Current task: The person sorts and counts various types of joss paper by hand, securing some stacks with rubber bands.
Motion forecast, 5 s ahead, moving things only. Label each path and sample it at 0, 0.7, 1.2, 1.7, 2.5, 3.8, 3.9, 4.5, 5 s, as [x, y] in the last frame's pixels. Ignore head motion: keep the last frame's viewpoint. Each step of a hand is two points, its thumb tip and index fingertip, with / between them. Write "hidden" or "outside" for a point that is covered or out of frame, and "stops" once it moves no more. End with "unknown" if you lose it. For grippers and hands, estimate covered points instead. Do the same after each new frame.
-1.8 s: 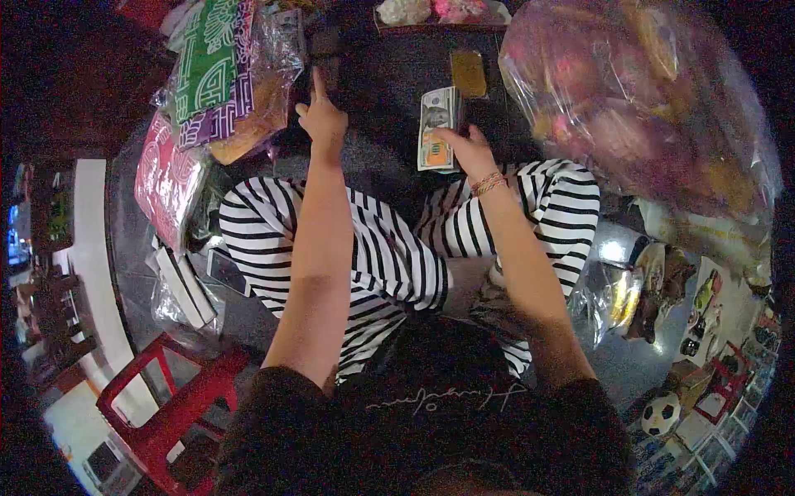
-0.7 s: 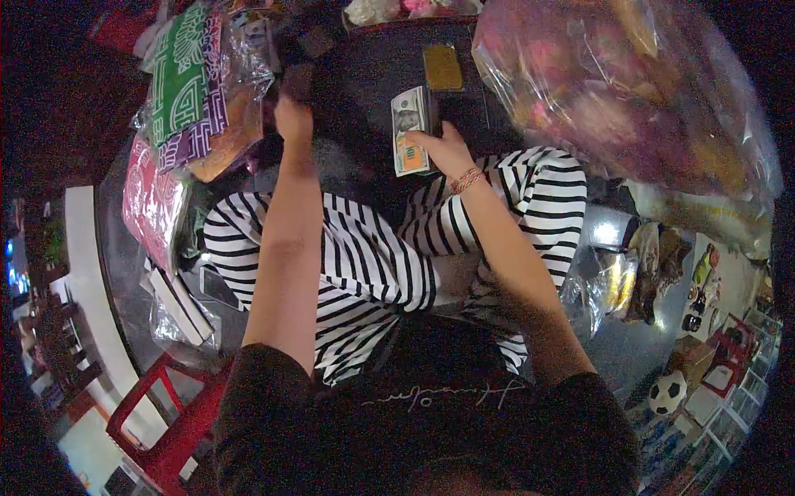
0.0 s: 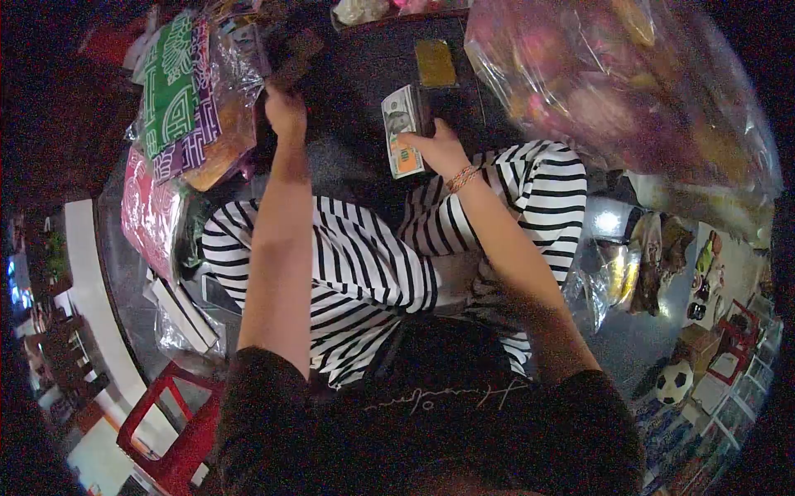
thick multicolored joss paper stack: [405, 130] [404, 130] [388, 120] [378, 131] [382, 134] stops
left hand: [297, 93]/[270, 75] [308, 89]/[280, 63] [391, 132]/[383, 117] [374, 136]/[377, 129] [376, 142]/[377, 135] [377, 130]/[369, 120] [379, 132]/[372, 122] [373, 134]/[367, 123] [373, 134]/[363, 126]
right hand: [401, 138]/[431, 124] [400, 140]/[438, 118] [388, 147]/[423, 109] [388, 150]/[407, 122] [394, 153]/[416, 129] [393, 152]/[415, 128] [397, 152]/[414, 128] [389, 151]/[413, 127] [386, 153]/[412, 134]

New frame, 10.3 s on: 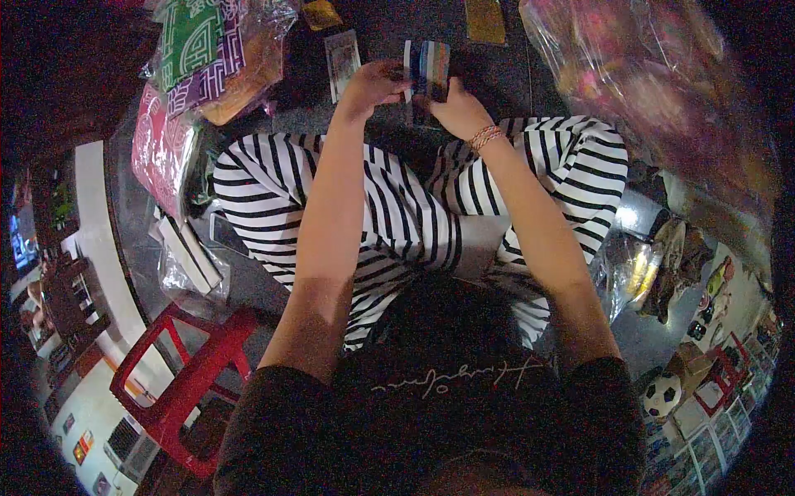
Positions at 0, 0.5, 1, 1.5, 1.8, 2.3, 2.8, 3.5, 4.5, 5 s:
left hand: [412, 81]/[408, 67] [409, 84]/[407, 69] [411, 84]/[410, 70] [410, 83]/[407, 70] [412, 82]/[405, 69] [398, 70]/[404, 63] [409, 74]/[404, 64] [405, 81]/[392, 59] [415, 77]/[407, 81] [413, 76]/[406, 77]

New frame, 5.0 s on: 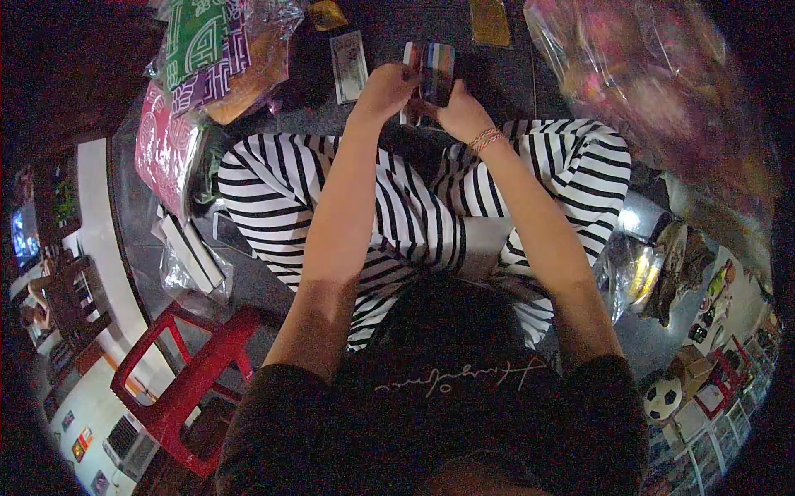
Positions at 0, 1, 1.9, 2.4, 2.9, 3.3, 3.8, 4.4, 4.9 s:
thick multicolored joss paper stack: [436, 78] [439, 79] [463, 65] [462, 68] [462, 70] [461, 70] [461, 71] [469, 73] [472, 73]
red and white joss paper stack: [410, 81] [405, 82] [393, 58] stops
left hand: [419, 78]/[412, 79] [410, 77]/[391, 65] [370, 47]/[353, 38] [457, 86]/[448, 85] [454, 91]/[445, 84] [454, 93]/[447, 85] [446, 93]/[444, 82] [437, 92]/[434, 85] [430, 89]/[429, 79]
right hand: [417, 105]/[462, 87] [427, 96]/[464, 83] [461, 68]/[476, 71] [455, 98]/[482, 85] [465, 107]/[481, 87] [465, 106]/[482, 84] [463, 107]/[481, 83] [467, 107]/[483, 86] [462, 96]/[491, 77]

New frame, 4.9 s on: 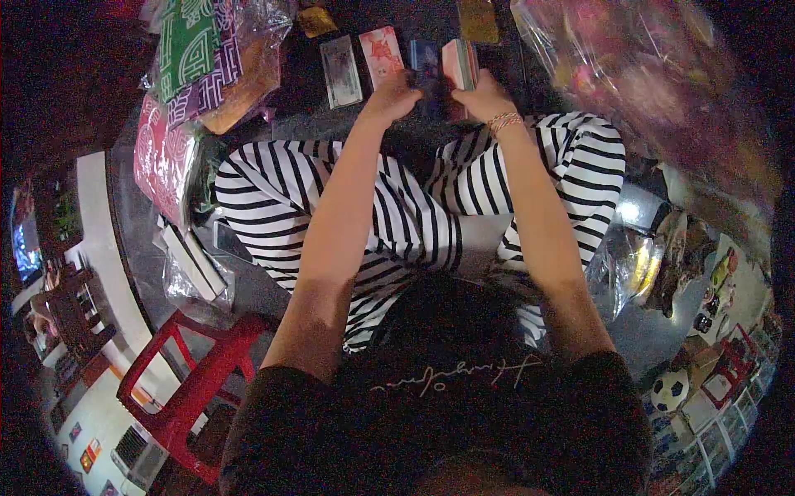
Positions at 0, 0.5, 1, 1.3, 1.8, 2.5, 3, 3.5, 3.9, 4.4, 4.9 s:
thick multicolored joss paper stack: [461, 72] [505, 56] [435, 55] [430, 61] [433, 74] [432, 81] [431, 81] [433, 80] stops
blue joss paper stack: [425, 74] [422, 34] stops
left hand: [420, 90]/[419, 80] [394, 49]/[387, 42] [442, 62]/[440, 66] [432, 67]/[425, 70] [431, 78]/[424, 73] [426, 91]/[423, 69] [425, 85]/[417, 68] [421, 83]/[414, 66] [423, 81]/[412, 72] [428, 73]/[413, 60] [430, 73]/[412, 67]
right hand: [452, 95]/[480, 75] [502, 59]/[514, 60] [439, 83]/[464, 62] [438, 92]/[457, 67] [443, 101]/[457, 75] [445, 91]/[451, 77] [441, 88]/[448, 86] stops

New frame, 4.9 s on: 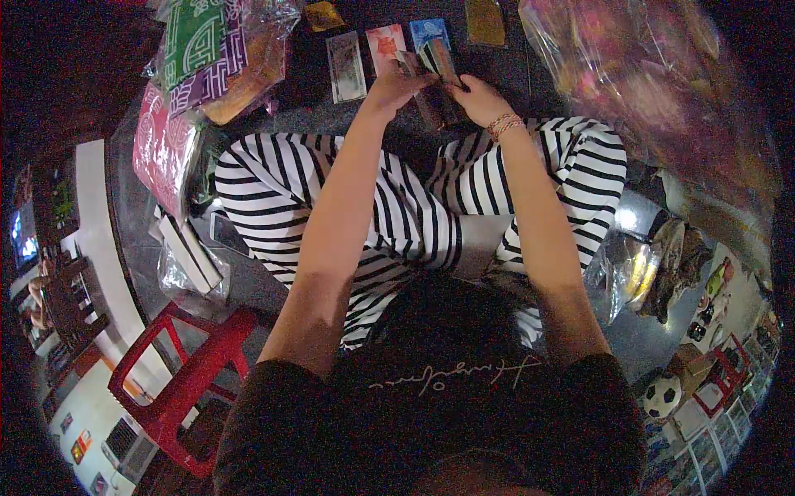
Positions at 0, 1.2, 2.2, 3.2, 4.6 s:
thick multicolored joss paper stack: [442, 74] [581, 33] [432, 56] [431, 63] [429, 63]
orange-pink joss paper stack: [420, 89] [491, 78] [486, 43] stops
left hand: [437, 72]/[419, 65] [473, 72]/[472, 50] [432, 70]/[432, 62] [427, 71]/[424, 61] [428, 72]/[419, 54]
right hand: [448, 87]/[458, 84] [591, 57]/[605, 46] [438, 96]/[460, 67] [449, 82]/[463, 60] [447, 85]/[464, 60]

